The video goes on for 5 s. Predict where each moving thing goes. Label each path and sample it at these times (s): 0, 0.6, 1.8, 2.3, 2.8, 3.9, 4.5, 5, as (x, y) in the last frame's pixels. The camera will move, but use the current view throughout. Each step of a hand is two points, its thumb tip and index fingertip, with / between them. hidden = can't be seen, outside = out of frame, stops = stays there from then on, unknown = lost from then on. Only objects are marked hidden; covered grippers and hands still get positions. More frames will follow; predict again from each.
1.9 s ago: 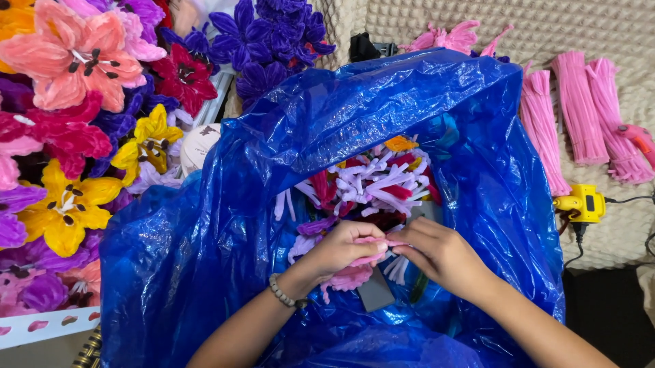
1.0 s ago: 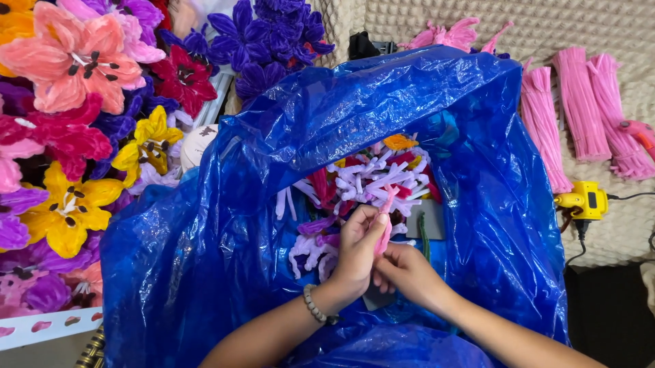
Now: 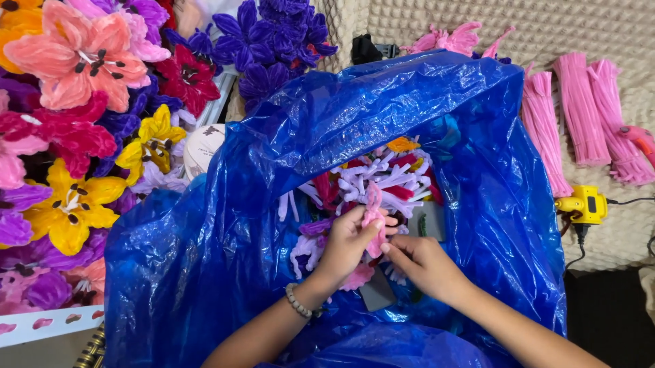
pink pipe-cleaner petal: (375, 225) (377, 231) (384, 248) (381, 248) (385, 251) (379, 252) (387, 248) (380, 246)
left hand: (381, 222)/(389, 212) (386, 229)/(389, 230) (394, 247)/(397, 246) (394, 244)/(411, 236) (392, 235)/(412, 232) (381, 247)/(385, 236) (394, 237)/(406, 242) (382, 229)/(396, 228)
right hand: (381, 248)/(395, 271) (391, 238)/(398, 246) (392, 237)/(399, 243) (392, 230)/(396, 238) (396, 235)/(393, 241) (389, 239)/(388, 244) (397, 233)/(403, 239) (403, 228)/(403, 234)

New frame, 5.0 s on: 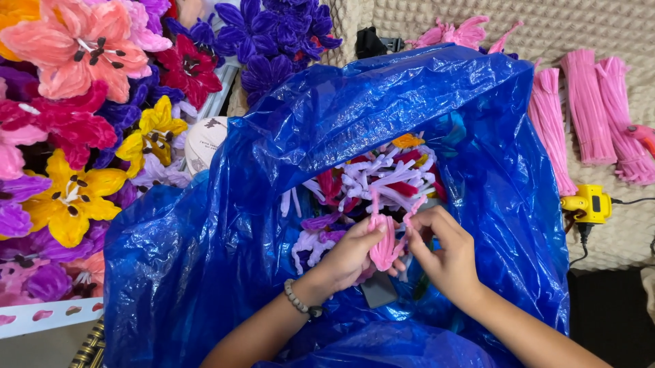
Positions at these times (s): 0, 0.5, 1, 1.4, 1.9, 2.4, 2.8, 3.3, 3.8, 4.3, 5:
pink pipe-cleaner petal: (384, 243) (385, 245) (400, 250) (403, 254) (403, 255) (407, 250) (397, 250) (398, 258) (394, 258) (396, 268) (392, 264)
left hand: (386, 226)/(400, 225) (407, 251)/(408, 247) (411, 273)/(422, 263) (412, 284)/(423, 240) (410, 286)/(422, 282) (409, 272)/(413, 285) (398, 276)/(410, 271) (411, 279)/(429, 262) (413, 273)/(421, 264) (418, 279)/(436, 251) (413, 261)/(426, 273)
right hand: (408, 226)/(408, 231) (395, 232)/(392, 229) (387, 230)/(377, 248) (383, 234)/(371, 239) (394, 241)/(369, 240) (411, 222)/(379, 228) (399, 231)/(368, 227) (397, 242)/(364, 235) (406, 228)/(376, 225) (411, 231)/(377, 223) (423, 230)/(398, 198)

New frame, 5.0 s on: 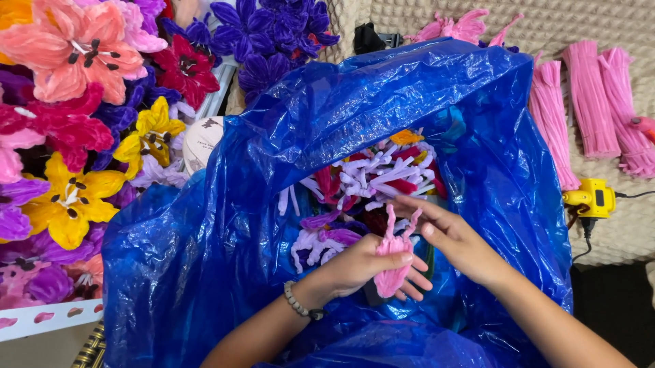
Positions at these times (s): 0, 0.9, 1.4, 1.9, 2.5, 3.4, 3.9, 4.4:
pink pipe-cleaner petal: (392, 262) (388, 244) (392, 245) (390, 257) (387, 256) (393, 267) (397, 272) (397, 271)
left hand: (412, 258)/(426, 270) (382, 254)/(376, 257) (376, 247)/(377, 246) (390, 262)/(380, 270) (410, 260)/(407, 275) (418, 272)/(437, 278) (425, 288)/(434, 302) (423, 277)/(427, 223)
right hand: (422, 227)/(397, 196) (400, 254)/(404, 252) (404, 247)/(396, 268) (401, 258)/(400, 271) (416, 232)/(405, 203) (394, 247)/(378, 262) (379, 265)/(356, 257) (385, 241)/(360, 251)

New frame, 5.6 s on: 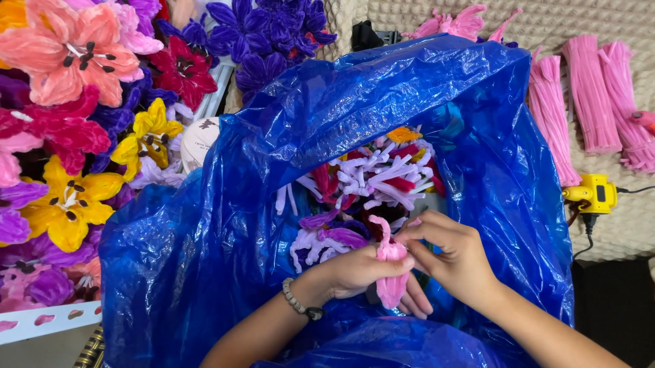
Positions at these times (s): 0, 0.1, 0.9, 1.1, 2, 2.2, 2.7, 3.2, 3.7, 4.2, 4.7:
pink pipe-cleaner petal: (391, 268) (390, 268) (373, 289) (372, 291) (380, 262) (380, 260) (372, 263) (367, 272) (364, 273) (372, 256) (371, 266)
left hand: (416, 263)/(435, 269) (414, 260)/(436, 268) (399, 295)/(411, 311) (399, 298)/(410, 311) (403, 255)/(402, 270) (402, 252)/(396, 269) (393, 254)/(375, 271) (387, 262)/(381, 274) (390, 266)/(375, 278) (389, 261)/(375, 278) (388, 267)/(387, 278)
right hand: (404, 240)/(393, 238) (404, 240)/(394, 239) (397, 278)/(378, 259) (400, 274)/(388, 269) (402, 258)/(401, 249) (403, 257)/(396, 240) (404, 255)/(385, 237) (393, 261)/(399, 259) (396, 260)/(386, 250) (396, 253)/(383, 239) (395, 259)/(397, 255)

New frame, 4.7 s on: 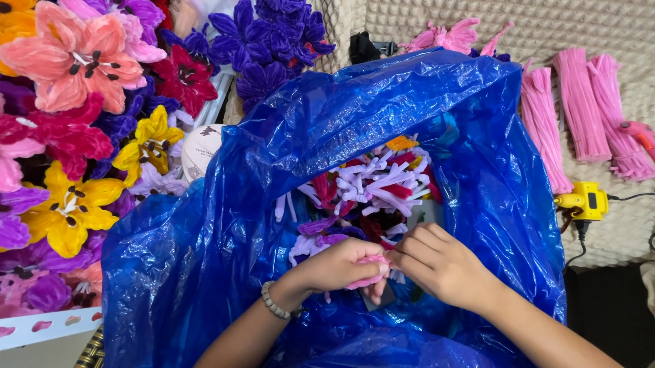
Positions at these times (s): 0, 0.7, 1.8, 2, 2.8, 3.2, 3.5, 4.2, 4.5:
pink pipe-cleaner petal: (369, 270) (376, 266) (389, 275) (394, 288) (384, 266) (391, 254) (393, 252) (387, 247) (384, 244)
left hand: (385, 271)/(385, 281) (386, 272)/(375, 286) (393, 279)/(374, 296) (394, 294)/(380, 309) (391, 264)/(395, 277) (400, 257)/(388, 282) (400, 255)/(388, 279) (387, 259)/(386, 274) (382, 257)/(383, 269)
right hand: (393, 263)/(395, 259) (393, 272)/(392, 272) (407, 265)/(401, 271) (394, 276)/(401, 276) (384, 256)/(392, 257) (410, 230)/(425, 252) (409, 227)/(411, 240) (403, 252)/(401, 258) (389, 256)/(395, 264)

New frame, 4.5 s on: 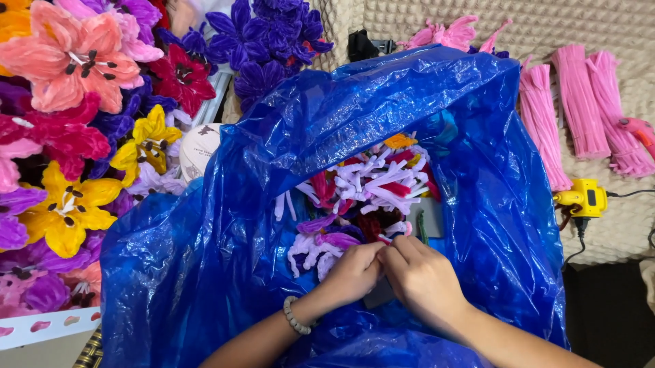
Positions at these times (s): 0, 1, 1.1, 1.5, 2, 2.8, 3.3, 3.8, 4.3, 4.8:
pink pipe-cleaner petal: (383, 243) (377, 263) (375, 264) (375, 266) (374, 254) (370, 258) (368, 281) (379, 252) (380, 257) (385, 260)
left hand: (381, 256)/(382, 269) (383, 250)/(380, 277) (383, 251)/(381, 274) (383, 253)/(383, 275) (380, 243)/(389, 248) (378, 243)/(382, 247) (377, 275)/(373, 269) (385, 245)/(390, 243) stops
right hand: (388, 255)/(394, 263) (385, 264)/(379, 249) (385, 266)/(380, 252) (394, 271)/(387, 257) (386, 258)/(388, 249) (382, 251)/(377, 246) (380, 267)/(383, 272) (389, 249)/(393, 254) (386, 252)/(390, 257) (389, 247)/(393, 253)

